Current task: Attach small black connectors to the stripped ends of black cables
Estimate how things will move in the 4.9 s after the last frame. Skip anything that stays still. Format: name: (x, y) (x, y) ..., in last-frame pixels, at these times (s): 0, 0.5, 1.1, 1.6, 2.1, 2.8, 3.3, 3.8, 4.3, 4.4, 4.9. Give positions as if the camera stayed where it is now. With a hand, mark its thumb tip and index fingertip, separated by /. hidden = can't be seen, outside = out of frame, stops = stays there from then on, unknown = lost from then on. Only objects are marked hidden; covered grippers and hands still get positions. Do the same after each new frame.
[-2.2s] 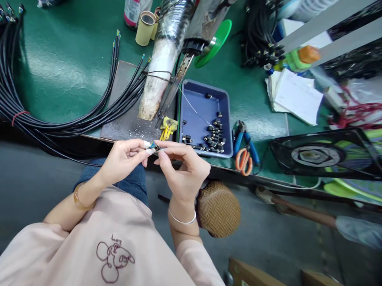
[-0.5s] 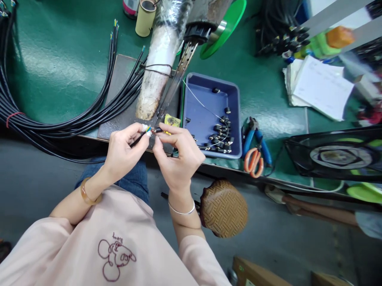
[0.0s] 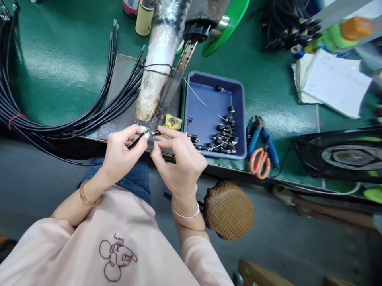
small black connector: (156, 133) (158, 130) (157, 136) (158, 140) (155, 140) (156, 142) (159, 141) (158, 144) (156, 148) stops
left hand: (148, 137)/(146, 143) (148, 135)/(147, 142) (149, 141)/(147, 147) (150, 145)/(148, 146) (147, 145)/(147, 151) (147, 146)/(149, 153) (150, 147)/(149, 150) (149, 153)/(148, 152) (153, 156)/(144, 153) (150, 156)/(145, 158) (151, 157)/(146, 162)
right hand: (158, 142)/(155, 151) (159, 138)/(153, 143) (158, 143)/(156, 148) (160, 142)/(159, 148) (159, 144)/(161, 151) (160, 146)/(162, 152) (162, 143)/(165, 148) (158, 145)/(165, 149) (158, 148)/(165, 151) (158, 148)/(165, 151) (156, 151)/(164, 152)

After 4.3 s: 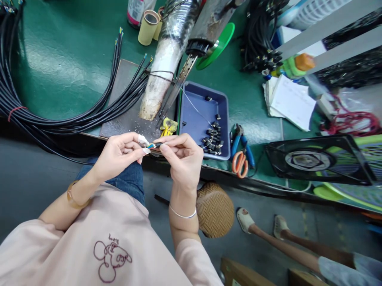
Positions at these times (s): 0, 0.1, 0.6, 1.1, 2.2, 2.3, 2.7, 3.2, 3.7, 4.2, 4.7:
small black connector: (158, 145) (157, 146) (156, 148) (156, 138) (160, 127) (160, 127) (157, 132) (161, 145) (162, 150) (160, 154) (156, 152)
left hand: (154, 153)/(145, 150) (152, 153)/(146, 155) (153, 154)/(146, 159) (153, 145)/(147, 147) (159, 134)/(152, 138) (160, 133)/(152, 138) (160, 137)/(150, 141) (152, 151)/(149, 152) (152, 155)/(153, 158) (150, 160)/(149, 163) (149, 159)/(147, 162)
right hand: (160, 145)/(165, 149) (159, 145)/(164, 149) (158, 148)/(163, 150) (192, 151)/(200, 144) (161, 136)/(160, 141) (160, 137)/(160, 142) (158, 140)/(158, 146) (160, 142)/(156, 146) (166, 158)/(160, 148) (164, 155)/(158, 149) (161, 156)/(152, 152)

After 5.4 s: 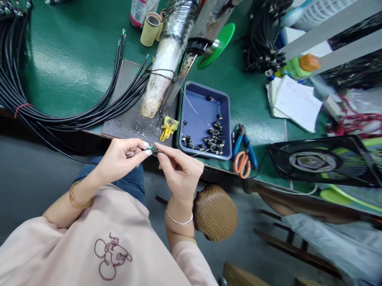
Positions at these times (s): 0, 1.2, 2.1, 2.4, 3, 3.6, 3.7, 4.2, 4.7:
black cable with stripped end: (66, 155) (65, 153) (65, 152) (67, 151) (70, 145) (71, 144) (71, 144) (72, 145) (72, 148)
small black connector: (156, 149) (158, 147) (158, 139) (159, 135) (160, 128) (161, 126) (161, 126) (160, 128) (159, 129)
left hand: (151, 154)/(146, 158) (152, 150)/(152, 154) (150, 143)/(147, 146) (153, 139)/(150, 140) (156, 133)/(149, 136) (160, 132)/(151, 135) (160, 131)/(151, 135) (155, 132)/(150, 135) (153, 134)/(148, 137)
right hand: (159, 153)/(152, 147) (159, 144)/(155, 145) (214, 160)/(221, 151) (167, 143)/(168, 142) (160, 136)/(160, 141) (162, 136)/(162, 140) (161, 135)/(161, 139) (160, 135)/(160, 139) (158, 138)/(160, 143)

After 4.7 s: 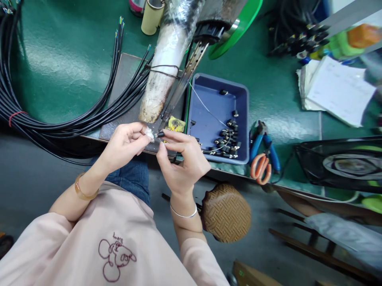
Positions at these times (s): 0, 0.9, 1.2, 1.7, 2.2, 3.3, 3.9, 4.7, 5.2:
black cable with stripped end: (66, 160) (67, 160) (67, 160) (66, 161) (64, 160) (61, 167) (62, 166) (61, 161) (61, 165)
small black connector: (161, 134) (164, 131) (163, 131) (159, 135) (162, 145) (159, 150) (157, 149) (157, 158) (161, 148)
thin silver solder wire: (211, 113) (210, 111) (210, 111) (209, 111) (208, 115) (204, 123) stops
left hand: (153, 139)/(148, 144) (157, 137)/(151, 142) (157, 137)/(150, 142) (154, 141)/(148, 145) (152, 150)/(149, 154) (145, 155)/(148, 152) (143, 153)/(148, 145) (149, 159)/(153, 163) (143, 155)/(155, 154)
right hand: (160, 144)/(161, 151) (161, 137)/(162, 144) (160, 139)/(160, 144) (158, 144)/(159, 152) (162, 149)/(164, 154) (183, 157)/(185, 154) (174, 157)/(178, 161) (159, 158)/(159, 165) (160, 152)/(162, 157)

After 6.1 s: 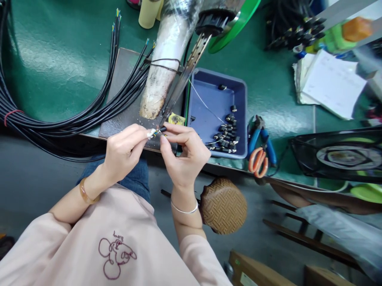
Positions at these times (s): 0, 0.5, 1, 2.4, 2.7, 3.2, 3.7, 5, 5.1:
black cable with stripped end: (62, 158) (64, 155) (63, 156) (57, 165) (59, 166) (59, 164) (59, 164) (59, 161) (59, 161)
small black connector: (162, 129) (165, 128) (165, 128) (161, 154) (155, 146) (157, 145) (158, 148) (160, 151) (160, 152)
thin silver solder wire: (208, 109) (209, 107) (209, 108) (198, 125) (198, 121) (202, 121) (201, 123) (205, 118) (228, 115)
left hand: (147, 136)/(155, 140) (148, 135)/(158, 136) (148, 135)/(157, 138) (147, 158)/(150, 160) (142, 152)/(145, 151) (145, 150)/(147, 150) (146, 151)/(149, 153) (148, 153)/(150, 156) (148, 153)/(150, 157)
right hand: (162, 137)/(162, 144) (160, 135)/(160, 140) (160, 137)/(160, 144) (160, 154)/(150, 156) (236, 181)/(199, 147) (165, 154)/(163, 149) (157, 149)/(156, 156) (170, 158)/(167, 153) (164, 155)/(163, 152)

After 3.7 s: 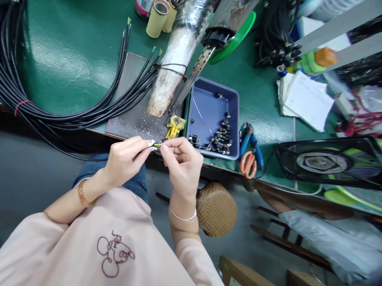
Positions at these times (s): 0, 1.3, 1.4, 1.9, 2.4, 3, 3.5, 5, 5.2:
black cable with stripped end: (67, 154) (68, 151) (68, 151) (67, 151) (67, 150) (73, 145) (75, 141) (75, 145) (74, 146)
small black connector: (162, 144) (164, 146) (165, 147) (162, 149) (162, 136) (167, 127) (169, 125) (168, 132) (167, 134)
thin silver solder wire: (204, 122) (209, 116) (228, 114) (231, 131) (206, 121) (212, 112) (215, 110) (214, 112) (214, 113)
left hand: (151, 147)/(154, 148) (153, 148)/(154, 151) (153, 148)/(154, 152) (151, 148)/(152, 153) (153, 138)/(150, 144) (157, 131)/(155, 136) (157, 130)/(156, 134) (158, 136)/(159, 142) (155, 138)/(156, 143)
right hand: (162, 145)/(160, 152) (174, 153)/(172, 147) (168, 151)/(168, 147) (163, 148)/(163, 154) (202, 157)/(223, 147) (167, 134)/(166, 136) (166, 133)/(167, 136) (167, 139)/(169, 142) (167, 141)/(169, 143)

